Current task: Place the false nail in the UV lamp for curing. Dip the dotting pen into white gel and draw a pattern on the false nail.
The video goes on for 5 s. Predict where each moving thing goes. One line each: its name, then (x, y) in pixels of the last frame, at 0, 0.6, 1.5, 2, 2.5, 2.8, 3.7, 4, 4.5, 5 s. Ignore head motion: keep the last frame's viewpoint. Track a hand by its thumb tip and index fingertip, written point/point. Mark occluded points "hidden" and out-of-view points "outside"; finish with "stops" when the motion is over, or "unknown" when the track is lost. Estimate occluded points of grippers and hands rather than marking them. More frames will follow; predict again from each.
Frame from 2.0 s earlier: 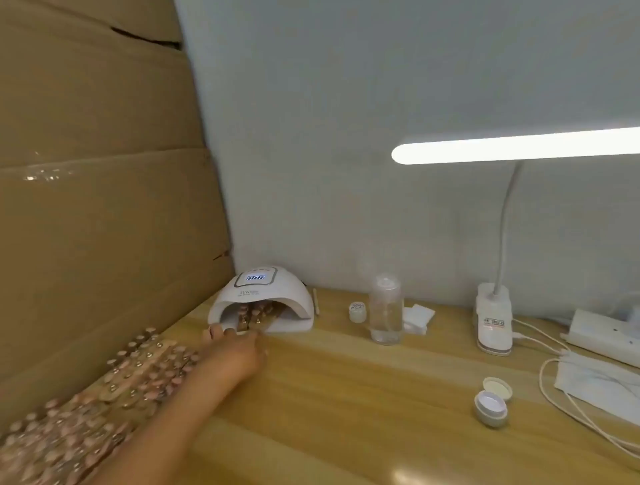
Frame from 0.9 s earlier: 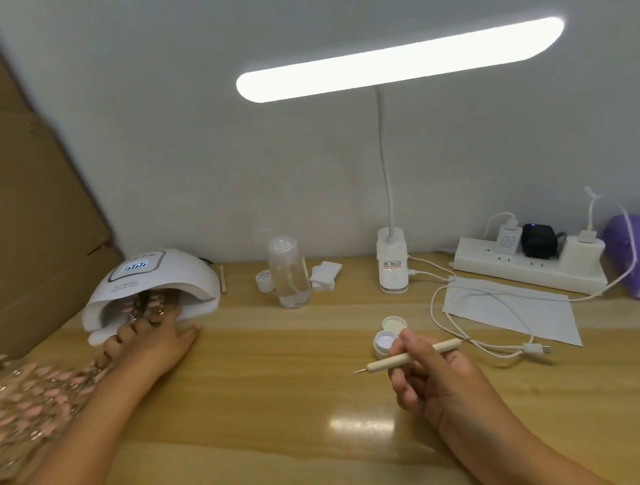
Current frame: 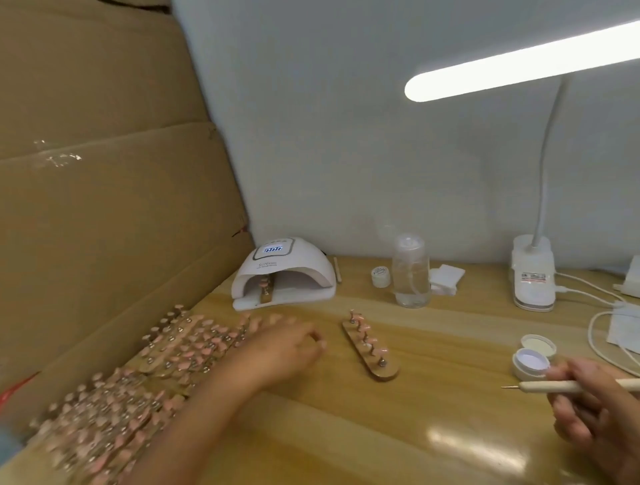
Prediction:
cream dotting pen: (580, 386) (584, 390) (580, 371) (638, 348) outside outside outside outside outside outside
rounded wooden nail holder strip: (369, 348) (369, 348) (369, 348) (423, 368) outside outside stops
wooden holder strip with pink nails: (265, 290) (264, 284) (295, 342) (293, 366) stops
pink false nail on metal stand: (356, 317) (356, 317) (356, 317) (410, 329) (609, 446) (605, 445) (588, 426) (581, 423) (591, 426) (552, 408)
pink false nail on metal stand: (363, 328) (363, 328) (363, 328) (416, 341) outside (627, 452) stops
left hand: (324, 336)/(324, 335) (281, 296)/(272, 291) (375, 395)/(354, 362) (457, 425)/(395, 303) (568, 477)/(599, 397) (593, 455)/(615, 443) outside (579, 455)/(586, 428) (600, 442)/(596, 432) (556, 423)/(555, 429)
right hand: (604, 375)/(551, 385) (564, 380)/(539, 395) (597, 364)/(533, 365) outside/(586, 310) outside outside outside outside outside outside

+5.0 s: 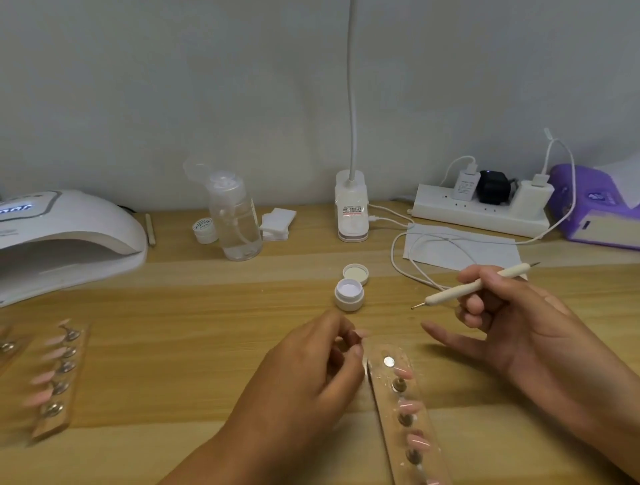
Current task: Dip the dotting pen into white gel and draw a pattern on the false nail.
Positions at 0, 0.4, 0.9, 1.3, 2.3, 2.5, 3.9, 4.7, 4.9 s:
cream dotting pen: (477, 285) (483, 255) (468, 263) (457, 265) (446, 272) (440, 274) (392, 262) (385, 266) (385, 266)
small white gel jar: (349, 294) (349, 294) (363, 300) (370, 304) (369, 301) (369, 302) (374, 310) stops
pink false nail on metal stand: (359, 334) (328, 278) (336, 280) (339, 280) (332, 285) (334, 286) stops
left hand: (364, 345)/(363, 350) (339, 286)/(347, 284) (345, 285)/(352, 284) (348, 291)/(362, 283) (344, 295)/(358, 287) (344, 296)/(359, 288) (348, 301)/(360, 304) (349, 301)/(362, 301) (351, 301)/(369, 303)
right hand: (485, 277)/(459, 279) (488, 251)/(466, 246) (475, 261)/(442, 261) (452, 270)/(425, 262) (435, 278)/(413, 270) (430, 284)/(412, 274) (381, 266)/(378, 270) (377, 270)/(376, 277) (375, 270)/(374, 277)

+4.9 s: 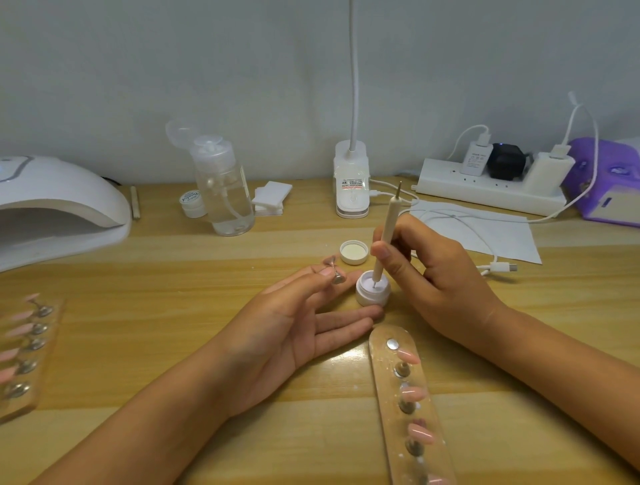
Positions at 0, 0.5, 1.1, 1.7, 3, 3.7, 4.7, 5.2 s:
cream dotting pen: (386, 239) (424, 207) (469, 222) (466, 250) (455, 260) (456, 263) (475, 243) (425, 228)
pink false nail on metal stand: (330, 262) (325, 261) (361, 282) (379, 296) (383, 300) (385, 304) (383, 301) (344, 268)
left hand: (347, 276)/(367, 279) (338, 276)/(347, 268) (379, 296)/(372, 291) (376, 314)/(389, 303) (382, 317)/(391, 308) (384, 317)/(389, 311) (381, 315)/(389, 307) (345, 285)/(366, 278)
right hand: (375, 244)/(374, 252) (414, 203)/(402, 216) (447, 209)/(432, 221) (448, 241)/(438, 253) (426, 257)/(437, 267) (426, 267)/(436, 273) (442, 243)/(450, 244) (403, 238)/(388, 240)

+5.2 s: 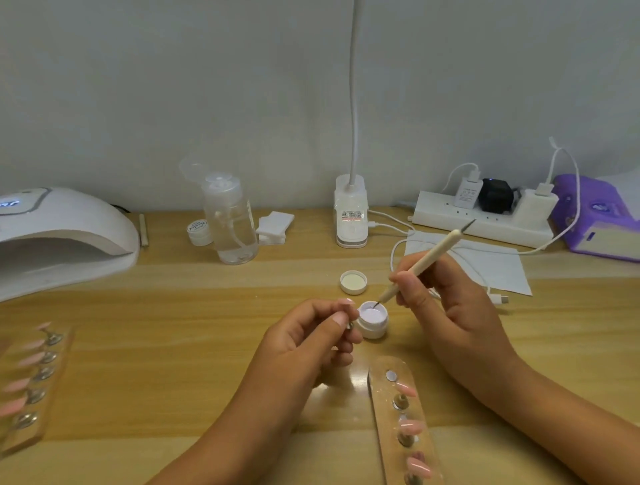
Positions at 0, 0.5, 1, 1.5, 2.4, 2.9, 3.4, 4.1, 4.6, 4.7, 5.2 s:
cream dotting pen: (420, 266) (396, 278) (429, 256) (459, 265) (478, 310) (488, 310) (486, 311) (493, 320) (488, 328) stops
pink false nail on metal stand: (345, 303) (350, 306) (357, 311) (370, 325) (382, 335) (360, 317) (353, 307) (387, 336) (395, 345) stops
left hand: (346, 319)/(366, 312) (360, 324)/(361, 309) (360, 328)/(367, 320) (375, 341)/(378, 334) (377, 347)/(394, 341) (361, 332)/(376, 328) (357, 321)/(379, 325) (391, 343)/(412, 349) (395, 362)/(419, 348) (399, 362)/(418, 348) (399, 362)/(418, 356)
right hand: (400, 276)/(387, 276) (375, 289)/(373, 292) (410, 262)/(399, 260) (436, 259)/(426, 264) (427, 296)/(457, 318) (438, 288)/(459, 312) (435, 287)/(458, 316) (438, 296)/(467, 323) (427, 307)/(459, 333) (426, 308)/(457, 334) (423, 310)/(453, 332)

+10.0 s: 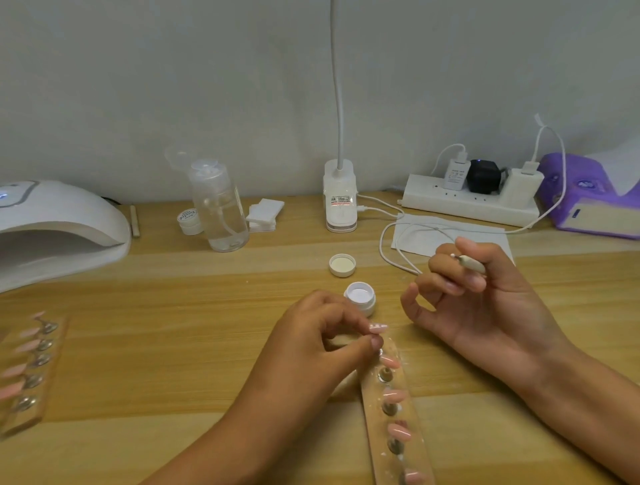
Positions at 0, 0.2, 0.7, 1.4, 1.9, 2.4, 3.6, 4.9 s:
cream dotting pen: (470, 263) (468, 264) (459, 269) (430, 257) (408, 254) (401, 258) (436, 235) (478, 294)
pink false nail on metal stand: (378, 328) (383, 340) stops
pink false nail on metal stand: (390, 362) (390, 362) (389, 362) (312, 270) (333, 276) (344, 283) (350, 302) (370, 311)
left hand: (381, 342)/(377, 333) (385, 348)/(380, 339) (411, 378)/(396, 365) (327, 283)/(325, 269) (351, 296)/(340, 277) (344, 299)/(347, 288) (341, 309)/(354, 290) (370, 331)/(387, 314)
right hand: (456, 240)/(478, 266) (455, 240)/(475, 266) (441, 240)/(467, 272) (386, 230)/(399, 254) (371, 236)/(393, 263) (359, 239)/(382, 269) (408, 210)/(396, 235) (417, 268)/(441, 295)

